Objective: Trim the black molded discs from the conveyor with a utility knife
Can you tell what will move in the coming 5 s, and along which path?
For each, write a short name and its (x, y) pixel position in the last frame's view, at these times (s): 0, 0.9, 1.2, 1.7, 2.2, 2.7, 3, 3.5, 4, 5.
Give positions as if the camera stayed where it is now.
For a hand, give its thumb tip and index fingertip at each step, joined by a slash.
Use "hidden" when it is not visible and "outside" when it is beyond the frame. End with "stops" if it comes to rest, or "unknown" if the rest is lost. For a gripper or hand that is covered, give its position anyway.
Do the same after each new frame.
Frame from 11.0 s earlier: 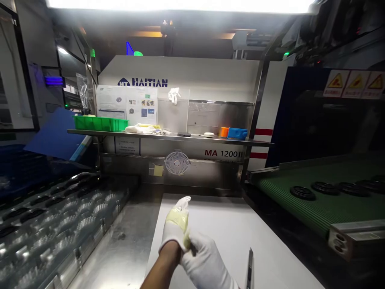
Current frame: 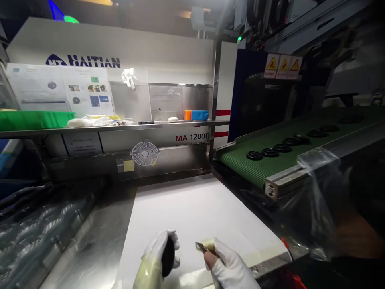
utility knife: (206, 250) (179, 232) (168, 237) (160, 248) (160, 243) (161, 243) (154, 252) (147, 242) (141, 237) (160, 233)
black molded disc: (168, 255) (157, 242) (153, 243) (151, 239) (150, 240) (149, 243) (149, 239) (142, 232) (134, 232) (149, 232)
left hand: (168, 228)/(171, 231) (158, 221)/(160, 216) (151, 219)/(153, 218) (147, 219)/(148, 216) (147, 218)/(147, 216) (146, 223)/(148, 216) (146, 221)/(145, 214) (137, 215)/(137, 210) (128, 212)/(130, 209) (147, 212)/(152, 203)
right hand: (201, 251)/(198, 249) (180, 232)/(179, 243) (168, 236)/(167, 244) (161, 245)/(161, 255) (161, 243)/(160, 251) (163, 244)/(162, 251) (157, 251)/(156, 259) (149, 242)/(148, 247) (141, 238)/(141, 244) (164, 232)/(161, 237)

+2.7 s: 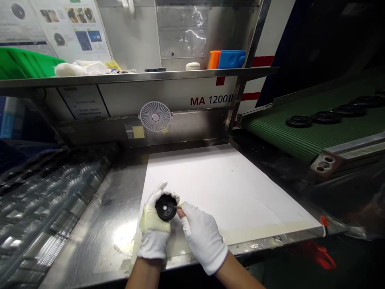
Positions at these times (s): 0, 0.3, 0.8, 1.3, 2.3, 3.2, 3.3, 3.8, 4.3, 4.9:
utility knife: (179, 209) (172, 217) (163, 207) (155, 202) (181, 200) (168, 205) (170, 206) (177, 205) (180, 204) (220, 209)
black molded disc: (166, 207) (166, 203) (155, 196) (144, 195) (168, 196) (163, 193) (163, 194) (171, 193) (171, 193) (172, 197)
left hand: (162, 191)/(164, 183) (162, 189)/(160, 181) (152, 182)/(152, 177) (142, 179)/(144, 176) (164, 181)/(168, 171) (159, 177)/(159, 171) (159, 180)/(162, 171) (168, 176)/(168, 172) (169, 177)/(173, 172) (173, 182)/(173, 177)
right hand: (181, 211)/(180, 216) (175, 217)/(175, 223) (167, 208)/(165, 212) (158, 204)/(158, 209) (183, 201)/(180, 205) (174, 207)/(171, 212) (174, 207)/(171, 211) (181, 206)/(180, 212) (183, 206)/(182, 212) (223, 198)/(202, 205)

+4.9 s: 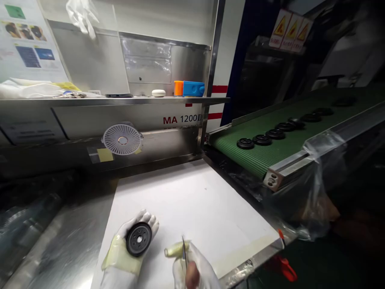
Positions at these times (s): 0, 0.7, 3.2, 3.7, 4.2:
utility knife: (185, 255) (173, 254) hidden hidden hidden
black molded disc: (139, 238) (145, 259) hidden hidden (43, 263)
black molded disc: (245, 144) (245, 144) hidden (208, 170) (145, 270)
left hand: (140, 218)/(142, 210) (146, 228)/(154, 221) unknown
right hand: (189, 240)/(170, 248) (178, 252)/(185, 266) (230, 151)/(232, 146) (212, 165)/(209, 168) (163, 252)/(160, 238)

